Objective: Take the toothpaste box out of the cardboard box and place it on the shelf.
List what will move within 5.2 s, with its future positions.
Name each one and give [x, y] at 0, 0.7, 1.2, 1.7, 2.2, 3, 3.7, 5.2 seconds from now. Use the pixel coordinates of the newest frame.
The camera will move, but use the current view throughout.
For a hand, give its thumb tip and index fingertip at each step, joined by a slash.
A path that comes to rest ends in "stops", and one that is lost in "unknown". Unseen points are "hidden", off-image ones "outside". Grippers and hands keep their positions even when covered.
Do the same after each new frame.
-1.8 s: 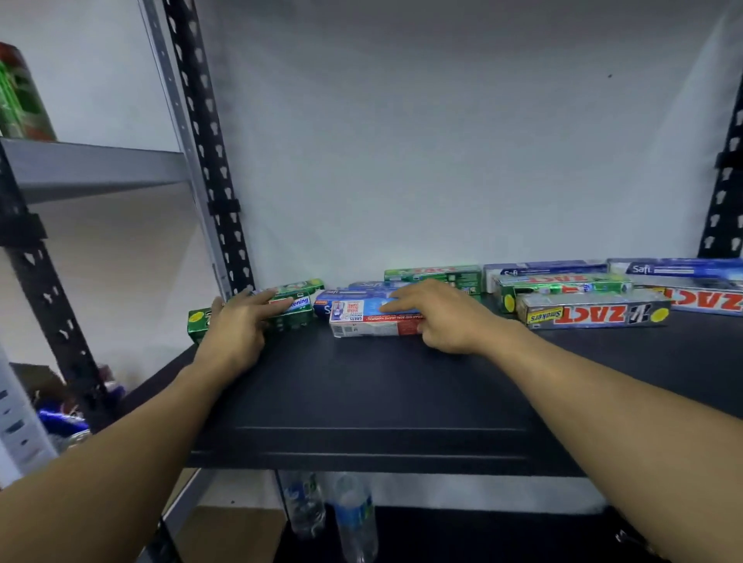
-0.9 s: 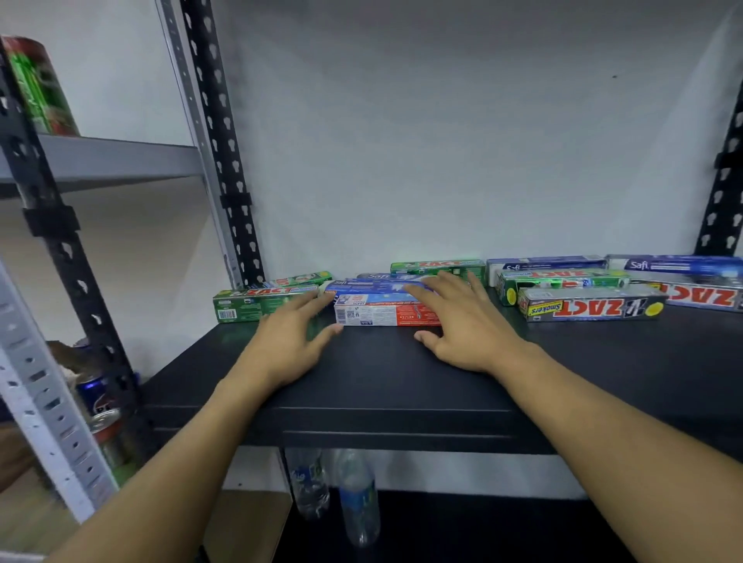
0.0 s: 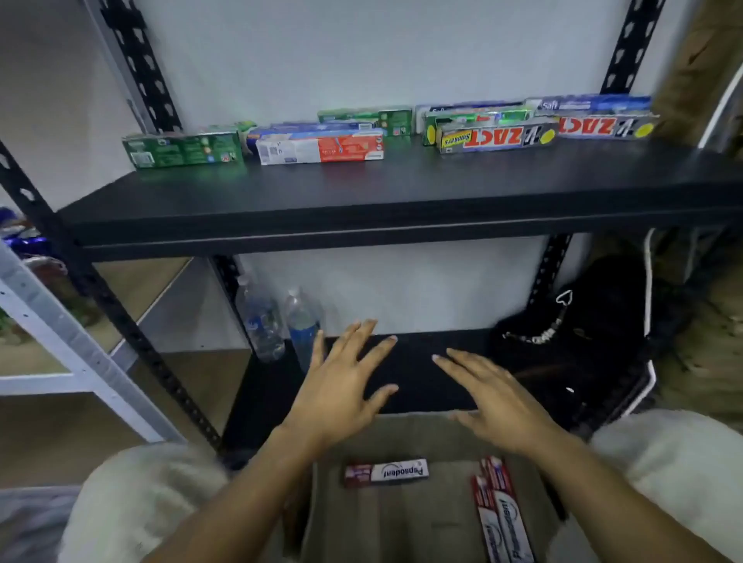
red and white Pepsodent toothpaste box: [387, 471] [388, 465] [392, 477] [396, 499] [397, 502] [367, 293] [279, 181] [185, 137]
silver Zact Smokers toothpaste box: hidden outside outside outside [467, 531] [492, 281] [380, 117] [291, 147]
left hand: [395, 384]/[392, 334] [383, 500]/[388, 460] [376, 496]/[383, 466] [375, 520]/[386, 484] [400, 512]/[395, 499] [337, 338]/[352, 293] [241, 217]/[254, 195] [167, 159]/[174, 139]
right hand: [446, 414]/[437, 352] [475, 548]/[472, 494] outside/[458, 548] outside [475, 547]/[457, 517] [507, 316]/[500, 268] [402, 158]/[385, 107] [304, 162]/[282, 135]

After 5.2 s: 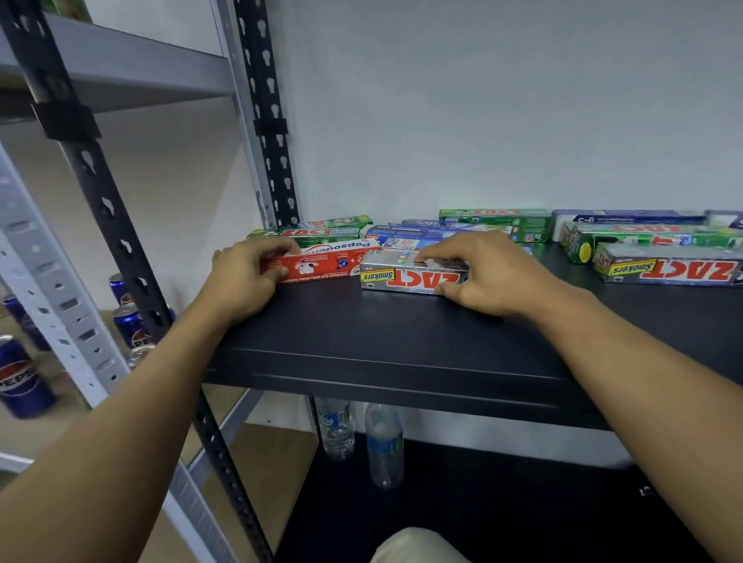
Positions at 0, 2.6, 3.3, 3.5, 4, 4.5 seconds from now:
left hand: [290, 269]/[301, 251] outside outside outside outside outside
right hand: [438, 287]/[416, 254] outside outside outside outside outside

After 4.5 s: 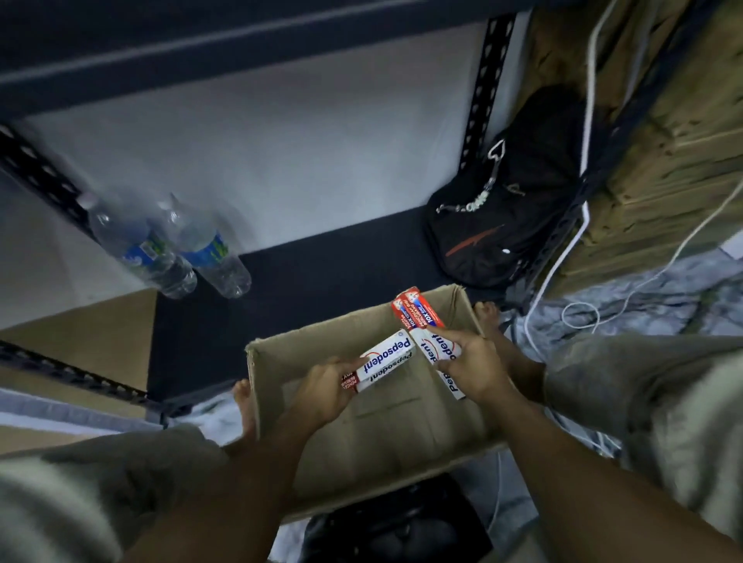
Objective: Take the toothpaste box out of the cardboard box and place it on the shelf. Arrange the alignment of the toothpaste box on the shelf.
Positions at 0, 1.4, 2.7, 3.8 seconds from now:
red and white Pepsodent toothpaste box: [377, 361] outside outside outside
large Pepsodent toothpaste box: [433, 342] outside outside outside
left hand: [366, 386]/[366, 358] outside outside outside
right hand: [439, 367]/[430, 328] outside outside outside

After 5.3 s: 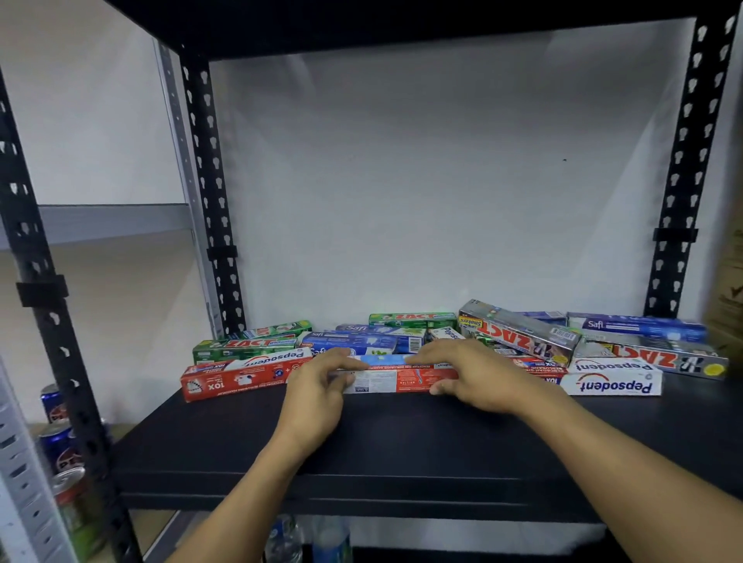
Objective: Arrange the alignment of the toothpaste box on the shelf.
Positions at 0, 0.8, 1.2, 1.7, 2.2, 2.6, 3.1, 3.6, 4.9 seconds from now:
red, white and blue toothpaste box: [397, 375] [464, 334] [504, 322] [526, 316] stops
red and white Pepsodent toothpaste box: [246, 374] [246, 374] [246, 374] [246, 374] [250, 375] [271, 376] [315, 362] [402, 300] [413, 315]
blue Safi toothpaste box: [351, 342] [352, 352] [370, 359] [384, 362] [376, 357] [388, 350] [496, 337] [519, 334] [539, 332]
left hand: [346, 375]/[365, 366] [347, 361]/[356, 340] [368, 362]/[380, 346] [345, 365]/[352, 339] [278, 376]/[293, 338] [280, 378]/[310, 346] [322, 367]/[348, 335] [410, 298]/[435, 279] [315, 364]/[323, 341]
right hand: [430, 388]/[407, 351] [506, 339]/[483, 325] [542, 332]/[526, 315] [459, 339]/[449, 314] [391, 372]/[382, 345] [418, 356]/[402, 339] [521, 344]/[505, 325] [553, 348]/[540, 325] [430, 346]/[424, 307]

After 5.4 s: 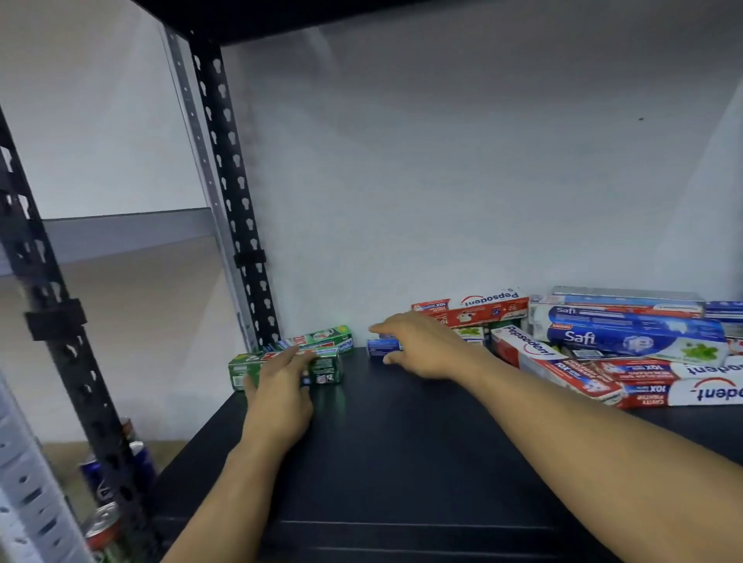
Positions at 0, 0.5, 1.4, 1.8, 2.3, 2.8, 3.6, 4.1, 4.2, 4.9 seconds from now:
green Zact toothpaste box: [286, 369] [284, 372] [408, 403] [511, 390] [516, 394] stops
green Zact toothpaste box: [311, 340] [308, 345] [558, 336] [642, 366] [580, 352] [550, 343] [366, 338] [322, 375] [317, 377] [347, 327]
blue Safi toothpaste box: [424, 341] [424, 341] [424, 341] [424, 341] [424, 341] [441, 365] [447, 350] stops
left hand: [297, 390]/[312, 348] [286, 393]/[298, 342] [406, 407]/[423, 366] [506, 392]/[522, 350] [393, 369]/[376, 334] [421, 388]/[424, 365] [334, 357]/[325, 329] [296, 355]/[304, 347] [299, 373]/[317, 358] [340, 332]/[349, 325]
right hand: [385, 357]/[372, 326] [338, 354]/[327, 332] [611, 357]/[583, 320] [694, 386]/[664, 345] [626, 365]/[601, 335] [590, 358]/[571, 329] [409, 338]/[390, 320] [371, 360]/[356, 343] [369, 358]/[352, 343] [347, 374]/[355, 325]

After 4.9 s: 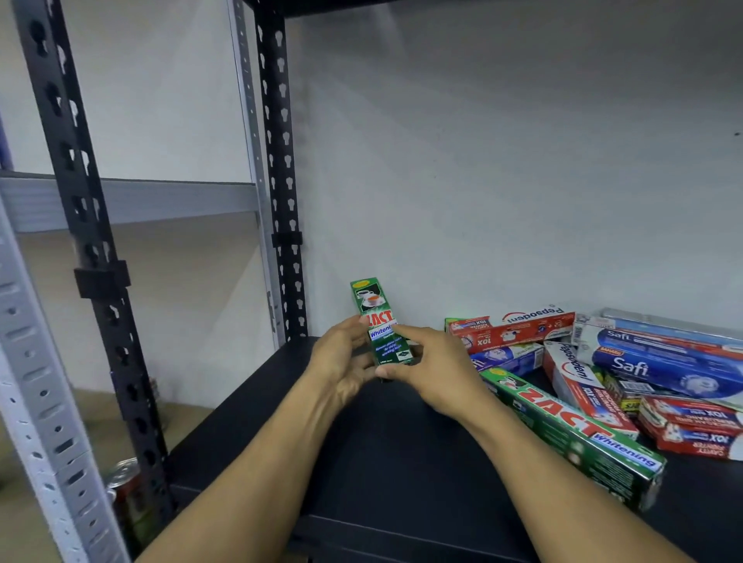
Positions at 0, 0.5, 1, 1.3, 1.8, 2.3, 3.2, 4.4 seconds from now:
green Zact toothpaste box: [571, 435] [571, 435] [571, 435] [571, 435] [571, 435] [571, 435] [567, 426] [470, 341]
green Zact toothpaste box: [381, 323] [364, 348] [341, 352] [336, 343] [337, 342] stops
blue Safi toothpaste box: [499, 361] [499, 361] [499, 361] [499, 361] [499, 361] [499, 361] [479, 364] [493, 374]
left hand: [371, 327]/[381, 321] [330, 342]/[318, 319] [313, 350]/[292, 332] [304, 349]/[286, 328] [305, 346]/[290, 327] [308, 347]/[293, 328] [445, 367]/[453, 355] [449, 372]/[456, 333]
right hand: [376, 371]/[388, 322] [390, 377]/[388, 343] [377, 368]/[367, 340] [367, 356]/[360, 331] [367, 352]/[363, 328] [369, 353]/[366, 328] [509, 400]/[500, 361] [486, 329]/[500, 281]

